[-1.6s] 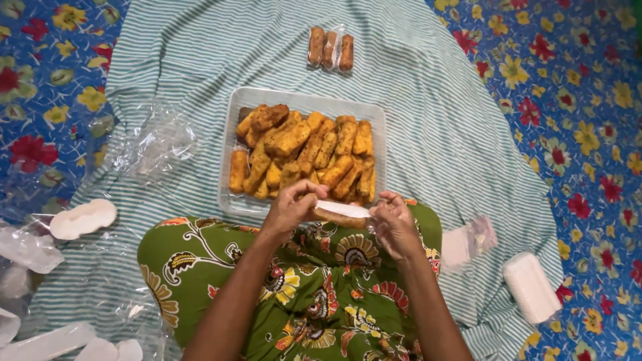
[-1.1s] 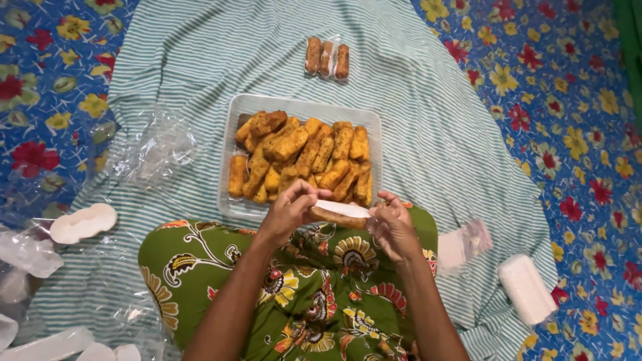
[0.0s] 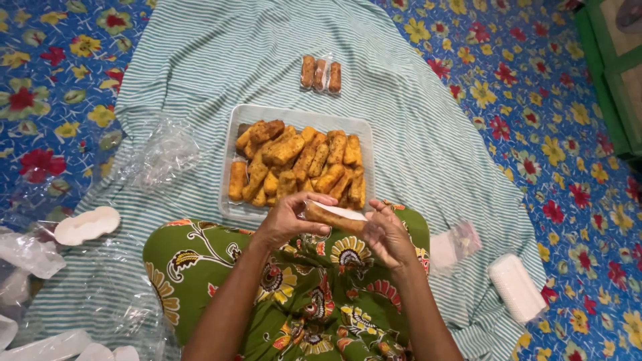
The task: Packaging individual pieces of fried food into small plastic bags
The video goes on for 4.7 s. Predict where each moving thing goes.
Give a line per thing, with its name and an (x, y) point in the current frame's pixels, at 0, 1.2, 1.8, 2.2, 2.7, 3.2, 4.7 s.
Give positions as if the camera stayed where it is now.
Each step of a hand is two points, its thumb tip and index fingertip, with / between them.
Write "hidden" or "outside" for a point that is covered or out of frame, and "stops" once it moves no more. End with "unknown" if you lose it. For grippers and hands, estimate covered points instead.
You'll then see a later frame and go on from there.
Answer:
fried roll with white liner in a clear plastic bag: (336, 217) (337, 225) (360, 191) (366, 194) stops
left hand: (330, 235)/(331, 205) (333, 241)/(335, 211) (320, 189)/(317, 191) (334, 219)/(340, 195) (336, 216)/(337, 198) (337, 210)/(341, 208) (347, 225)/(341, 210)
right hand: (368, 217)/(371, 203) (341, 239)/(331, 213) (374, 184)/(355, 180) (380, 188)/(363, 184) (361, 204)/(356, 188) (344, 211)/(359, 189) (376, 196)/(360, 189)

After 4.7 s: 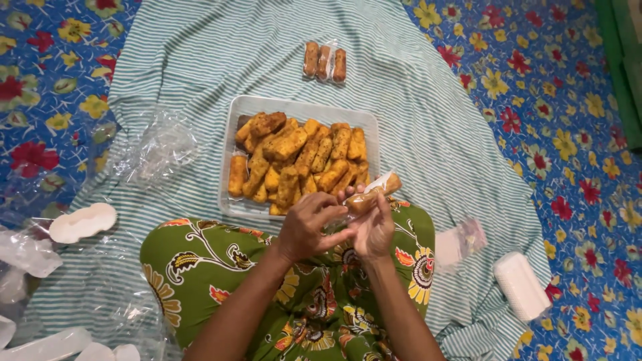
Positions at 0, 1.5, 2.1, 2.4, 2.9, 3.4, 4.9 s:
fried roll with white liner in a clear plastic bag: (373, 193) (373, 193) (335, 229) (332, 241) (340, 245) (342, 249) (336, 268)
left hand: (352, 227)/(346, 211) (330, 195)/(329, 189) (333, 202)/(338, 192) (329, 205)/(331, 208) (329, 220)/(338, 213) (336, 226)/(348, 216) (329, 230)/(343, 225)
right hand: (383, 195)/(365, 186) (346, 227)/(368, 190) (330, 270)/(327, 215) (335, 278)/(321, 220) (341, 282)/(330, 219) (344, 283)/(328, 223) (350, 306)/(312, 250)

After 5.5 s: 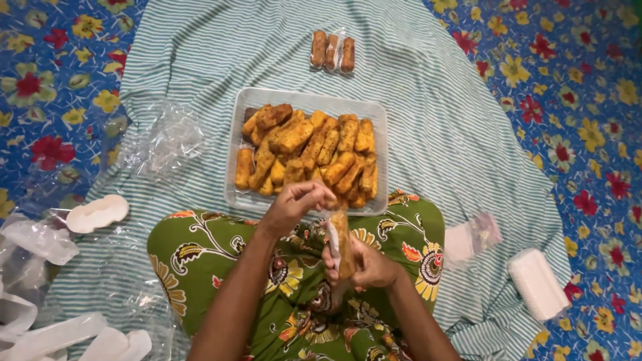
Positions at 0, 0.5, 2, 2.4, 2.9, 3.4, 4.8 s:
left hand: (325, 191)/(333, 198) (334, 210)/(336, 210) stops

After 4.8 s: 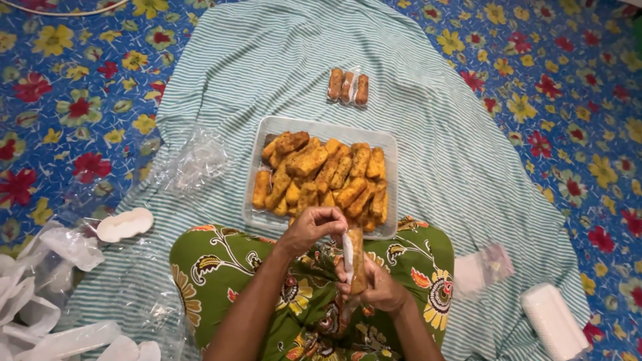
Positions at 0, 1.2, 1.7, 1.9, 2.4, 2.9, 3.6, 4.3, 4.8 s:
left hand: (345, 226)/(344, 231) (347, 229)/(353, 228) (347, 230)/(347, 231) (347, 231)/(352, 231) (347, 230)/(351, 230) (334, 209)/(338, 214) (342, 225)/(348, 226) (336, 208)/(341, 195) (320, 193)/(311, 174)

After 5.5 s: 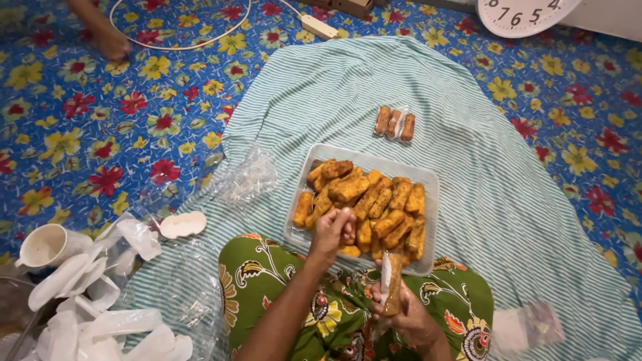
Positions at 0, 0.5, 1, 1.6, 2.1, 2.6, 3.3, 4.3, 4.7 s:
fried roll with white liner in a clear plastic bag: (390, 284) (395, 282) (392, 278) (395, 275) (397, 266) (395, 272) (398, 266) (377, 279) (381, 275)
folded pink banknote: hidden hidden hidden (252, 145) (256, 150) (212, 136) hidden hidden hidden
left hand: (349, 210)/(352, 220) (271, 185)/(270, 178) (166, 163)/(172, 161) (231, 149)/(234, 144) (242, 149)/(239, 158) (210, 142)/(208, 136) (245, 196)/(241, 201) (375, 246)/(374, 250) (373, 243)/(379, 246)
right hand: (391, 325)/(380, 264) (393, 321)/(381, 262) (388, 316)/(380, 260) (391, 312)/(384, 259) (394, 302)/(385, 249) (391, 306)/(385, 257) (388, 301)/(389, 244) (375, 320)/(367, 266) (377, 312)/(370, 258)

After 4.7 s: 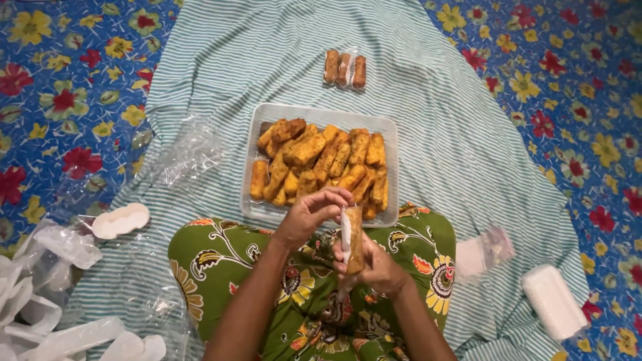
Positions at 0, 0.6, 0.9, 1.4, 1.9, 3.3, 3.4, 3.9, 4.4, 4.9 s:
fried roll with white liner in a clear plastic bag: (351, 240) (389, 196) (394, 198) (394, 201) (395, 201) (394, 199) (394, 200) (395, 200) (390, 202) (381, 205)
left hand: (339, 209)/(345, 211) (353, 226)/(350, 211) (357, 226)/(354, 217) (361, 226)/(361, 213) (358, 221)/(361, 213) (358, 221)/(361, 216) (360, 224)/(361, 217) (361, 222)/(360, 218) (359, 216)/(359, 214) (357, 218)/(360, 217)
right hand: (352, 277)/(337, 223) (364, 224)/(381, 197) (366, 223)/(386, 198) (367, 224)/(384, 198) (365, 220)/(383, 198) (368, 219)/(385, 195) (369, 220)/(387, 196) (370, 216)/(389, 196) (403, 198)/(383, 195) (392, 202)/(376, 189)

